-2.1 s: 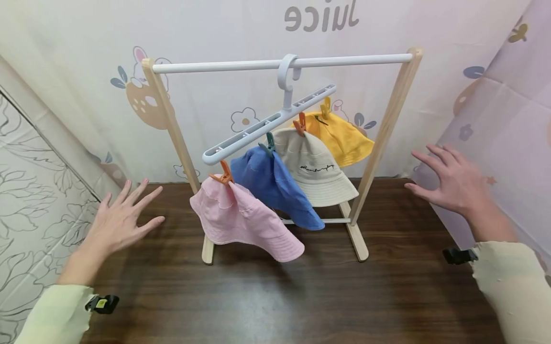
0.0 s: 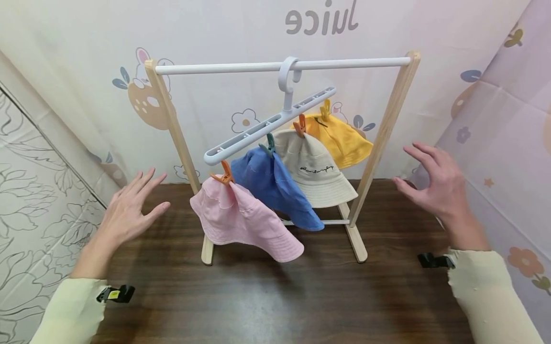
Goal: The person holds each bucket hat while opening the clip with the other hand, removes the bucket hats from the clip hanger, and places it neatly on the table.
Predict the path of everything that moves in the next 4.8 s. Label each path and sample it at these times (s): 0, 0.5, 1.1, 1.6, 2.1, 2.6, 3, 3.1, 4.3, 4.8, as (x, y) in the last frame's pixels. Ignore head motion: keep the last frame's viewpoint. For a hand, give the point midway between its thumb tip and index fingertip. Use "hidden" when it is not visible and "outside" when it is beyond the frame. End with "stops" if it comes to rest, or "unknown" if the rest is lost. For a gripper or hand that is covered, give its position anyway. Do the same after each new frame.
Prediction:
left hand: (174, 190) (179, 189) (181, 190) (180, 190) (182, 190) (186, 191) (187, 190) (188, 190) (197, 191) (199, 193)
right hand: (411, 161) (410, 162) (403, 163) (398, 165) (390, 168) (381, 171) (375, 173) (373, 174) (352, 181) (347, 182)

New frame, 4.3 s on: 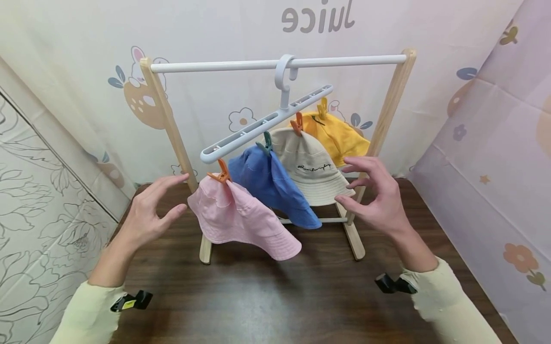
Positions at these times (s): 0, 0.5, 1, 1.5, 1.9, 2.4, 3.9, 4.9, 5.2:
pink bucket hat: (240, 217) (240, 217) (240, 217) (240, 217) (240, 217) (240, 217) (242, 217) (249, 220) (252, 220)
left hand: (194, 190) (196, 192) (202, 189) (204, 188) (207, 187) (211, 186) (221, 188) (228, 193) (229, 196)
right hand: (349, 179) (344, 180) (332, 184) (325, 183) (318, 184) (313, 185) (298, 192) (294, 192) (292, 193)

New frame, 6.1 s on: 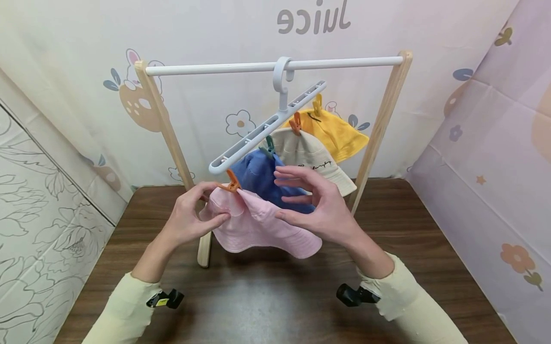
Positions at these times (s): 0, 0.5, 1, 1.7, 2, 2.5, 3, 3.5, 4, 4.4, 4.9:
pink bucket hat: (255, 224) (256, 224) (257, 226) (259, 227) (260, 228) (260, 228) (261, 228) (262, 231) stops
left hand: (233, 202) (233, 203) (235, 206) (243, 211) (246, 212) (249, 214) (250, 216) (254, 220) (257, 221) (260, 223) (261, 224)
right hand: (285, 192) (280, 192) (278, 193) (277, 195) (277, 194) (277, 192) (275, 191) (273, 192) (270, 196) (268, 195) (262, 194)

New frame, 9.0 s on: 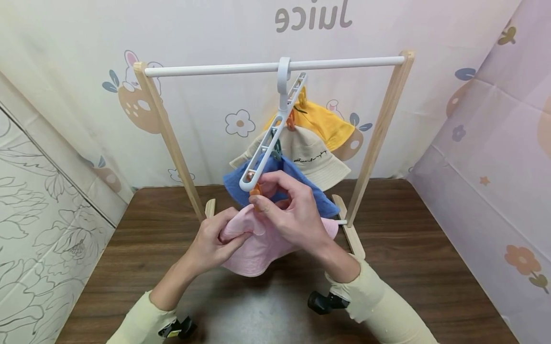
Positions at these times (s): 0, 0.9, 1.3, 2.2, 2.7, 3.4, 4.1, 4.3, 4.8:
pink bucket hat: (260, 242) (260, 243) (259, 244) (256, 245) (255, 246) (254, 248) (253, 247) stops
left hand: (255, 231) (257, 232) (254, 233) (254, 236) (252, 237) (252, 238) (250, 237) (249, 238) (245, 237)

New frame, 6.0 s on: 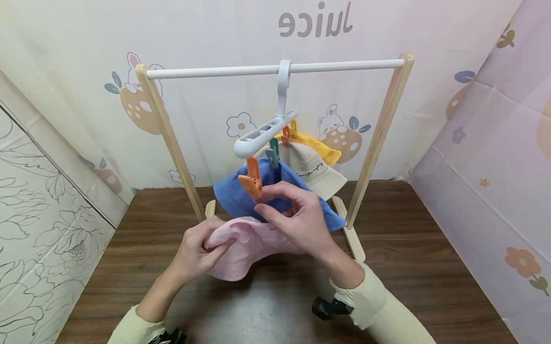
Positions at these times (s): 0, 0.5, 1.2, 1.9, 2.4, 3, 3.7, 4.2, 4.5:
pink bucket hat: (246, 245) (242, 245) (234, 247) (224, 247) (216, 246) (205, 245) (191, 246) (181, 246) (176, 247)
left hand: (239, 237) (235, 237) (222, 236) (213, 235) (204, 235) (189, 234) (171, 233) (164, 232) (158, 233)
right hand: (266, 204) (271, 210) (286, 207) (301, 206) (314, 204) (325, 201) (336, 198) (342, 196) (346, 193)

